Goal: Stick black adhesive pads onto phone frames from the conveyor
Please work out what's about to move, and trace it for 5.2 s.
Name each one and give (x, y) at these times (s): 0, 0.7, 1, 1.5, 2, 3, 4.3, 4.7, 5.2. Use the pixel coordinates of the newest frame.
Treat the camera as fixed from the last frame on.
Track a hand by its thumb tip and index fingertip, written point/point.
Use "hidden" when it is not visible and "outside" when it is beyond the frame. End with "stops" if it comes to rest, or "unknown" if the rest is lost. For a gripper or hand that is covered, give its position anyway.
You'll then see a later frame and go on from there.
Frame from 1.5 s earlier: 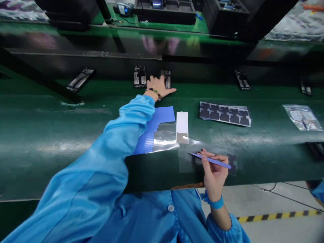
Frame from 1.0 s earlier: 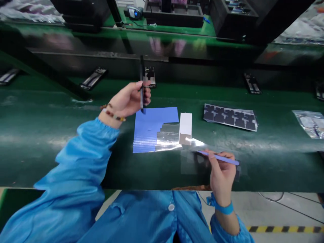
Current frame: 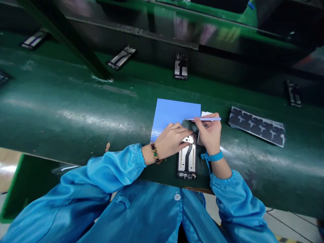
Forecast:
purple tweezers: (204, 119) (212, 142) (211, 142) (229, 140) (223, 138) (208, 183) (264, 177) (281, 191) (265, 169)
black adhesive pad: hidden (250, 181) (250, 181) (250, 181) (250, 181) (250, 181) hidden (247, 170) (228, 155)
left hand: (190, 144)/(193, 135) (185, 143)/(191, 136) (185, 142)/(190, 140) (195, 148)/(195, 145) (199, 149)/(199, 143) (180, 181)/(180, 178) (215, 184)/(212, 179) (237, 190)/(240, 176) (214, 158)/(214, 149)
right hand: (195, 117)/(204, 118) (202, 139)/(212, 142) (201, 139)/(211, 142) (220, 137)/(229, 140) (215, 134)/(225, 137) (198, 179)/(209, 183) (250, 168)/(261, 173) (269, 180)/(280, 189) (254, 161)/(264, 168)

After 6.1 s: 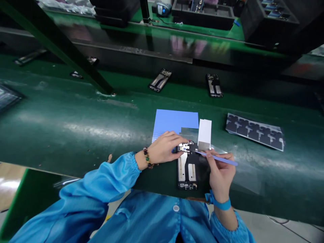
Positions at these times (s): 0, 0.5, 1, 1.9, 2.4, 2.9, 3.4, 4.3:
black and silver phone frame: (187, 165) (187, 165) (187, 165) (185, 175) (206, 88) (213, 89) stops
black and silver phone frame: (160, 80) (160, 80) (160, 80) (160, 80) (160, 80) (184, 79) (183, 130) (189, 167)
purple tweezers: (217, 158) (212, 160) (212, 159) (240, 163) (240, 162) (239, 161) (240, 155) (202, 130)
black adhesive pad: (192, 155) (188, 156) (188, 154) (187, 165) (210, 84) (215, 85) stops
left hand: (183, 152)/(189, 143) (183, 152)/(189, 144) (183, 152)/(188, 144) (180, 202)/(192, 190) (186, 95)/(198, 93) (189, 84)/(182, 78) (188, 117)/(181, 109) (189, 155)/(191, 144)
right hand: (207, 153)/(217, 158) (204, 155)/(213, 161) (204, 154)/(212, 160) (230, 156)/(240, 162) (231, 155)/(239, 160) (233, 156)/(237, 160) (235, 151)/(240, 153) (196, 129)/(201, 130)

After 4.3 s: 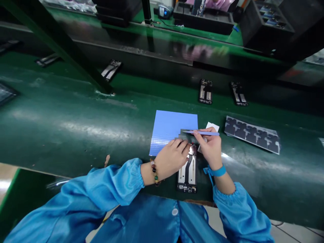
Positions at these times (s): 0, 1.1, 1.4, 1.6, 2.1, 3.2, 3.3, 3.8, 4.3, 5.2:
purple tweezers: (201, 132) (210, 154) (220, 155) (235, 155) (244, 158) (236, 151) (235, 151) (228, 188) (205, 200) (255, 138)
left hand: (188, 157)/(190, 145) (185, 153)/(188, 148) (183, 155)/(186, 152) (188, 156)/(187, 156) (208, 166)/(209, 150) (208, 166)/(211, 148) (208, 166)/(211, 148) (193, 176)/(195, 170) (180, 196)/(179, 192) (193, 171)/(190, 166)
right hand: (196, 131)/(201, 132) (201, 150)/(208, 154) (209, 151)/(217, 155) (225, 149)/(234, 154) (232, 151)/(240, 155) (227, 148)/(234, 151) (226, 148)/(233, 151) (217, 179)/(226, 187) (195, 194)/(201, 201) (238, 133)/(250, 134)

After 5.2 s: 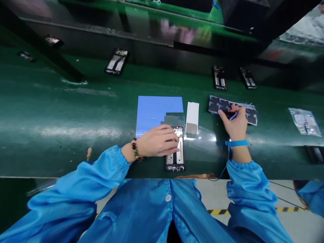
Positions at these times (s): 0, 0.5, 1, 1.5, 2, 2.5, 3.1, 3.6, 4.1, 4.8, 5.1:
black and silver phone frame: (175, 148) (175, 148) (175, 148) (175, 148) (175, 148) (175, 148) (175, 148) (175, 148) (175, 148) (181, 127) (183, 71)
purple tweezers: (236, 113) (251, 125) (232, 163) (227, 151) (217, 147) (223, 146) (201, 142) (201, 143) (201, 143) (222, 139) (221, 139)
clear sheet of black pads: (233, 110) (238, 114) (213, 148) (224, 150) stops
black adhesive pad: hidden hidden (194, 145) (194, 146) (194, 146) (197, 142) (175, 138) (175, 138) (175, 138) (186, 116) (186, 66)
left hand: (179, 149)/(177, 145) (175, 147)/(173, 146) (187, 163)/(190, 152) (187, 166)/(190, 150) (187, 167)/(188, 151) (186, 156)/(184, 146) (172, 136)/(175, 129) (172, 136)/(175, 129) (172, 136)/(179, 132) (167, 135)/(182, 135) (172, 81)/(181, 75)
right hand: (221, 111)/(232, 111) (234, 117)/(246, 120) (233, 158)/(226, 162) (217, 146)/(214, 142) (208, 143)/(217, 148) (216, 142)/(224, 147) (193, 137)/(202, 143) (193, 137)/(201, 144) (192, 136)/(201, 144) (216, 133)/(220, 138) (214, 134)/(218, 138)

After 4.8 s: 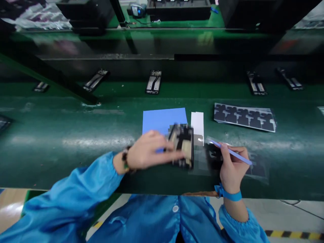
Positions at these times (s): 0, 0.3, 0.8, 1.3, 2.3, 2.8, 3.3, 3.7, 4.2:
black and silver phone frame: (181, 146) (182, 85) (187, 86) stops
black and silver phone frame: (154, 82) (154, 82) (158, 80) (159, 106) (178, 162) stops
purple tweezers: (231, 152) (230, 152) (228, 152) (231, 151) (186, 126) (198, 149) (197, 149) (235, 156) (227, 139)
black adhesive pad: (184, 135) (184, 80) (188, 82) stops
left hand: (170, 150)/(184, 151) (174, 93)/(183, 87) (169, 82)/(159, 73) (167, 94)/(163, 93) (180, 148)/(181, 141) (174, 150)/(178, 142) (175, 150)/(177, 148) (177, 154)/(178, 155) (202, 152)/(201, 140)
right hand: (224, 145)/(229, 150) (221, 146)/(227, 150) (220, 146)/(225, 151) (226, 146)/(230, 148) (177, 125)/(184, 125) (190, 147)/(198, 150) (189, 147)/(197, 149) (224, 149)/(234, 154) (216, 135)/(227, 139)

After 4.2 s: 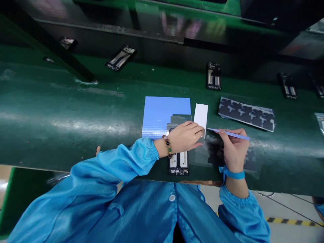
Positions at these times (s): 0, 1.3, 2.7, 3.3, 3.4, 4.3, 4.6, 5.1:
black and silver phone frame: (179, 154) (179, 154) (179, 154) (179, 154) (179, 154) (178, 152) (178, 170) (188, 70)
purple tweezers: (229, 134) (198, 180) (238, 153) (205, 150) (205, 149) (225, 147) (232, 147) (233, 149)
black adhesive pad: (214, 152) (214, 152) (211, 146) (181, 143) (181, 143) (181, 142) (182, 158) (191, 66)
left hand: (202, 144)/(202, 133) (171, 177)/(171, 177) (198, 163)/(195, 152) (176, 139)/(179, 132) (176, 139)/(178, 132) (178, 169)/(187, 151) (172, 190)/(181, 188) (179, 77)/(186, 77)
right hand: (220, 129)/(228, 133) (188, 175)/(196, 181) (231, 149)/(240, 154) (196, 143)/(205, 150) (195, 143)/(204, 150) (217, 140)/(225, 145) (227, 139)/(232, 147) (228, 142)/(232, 148)

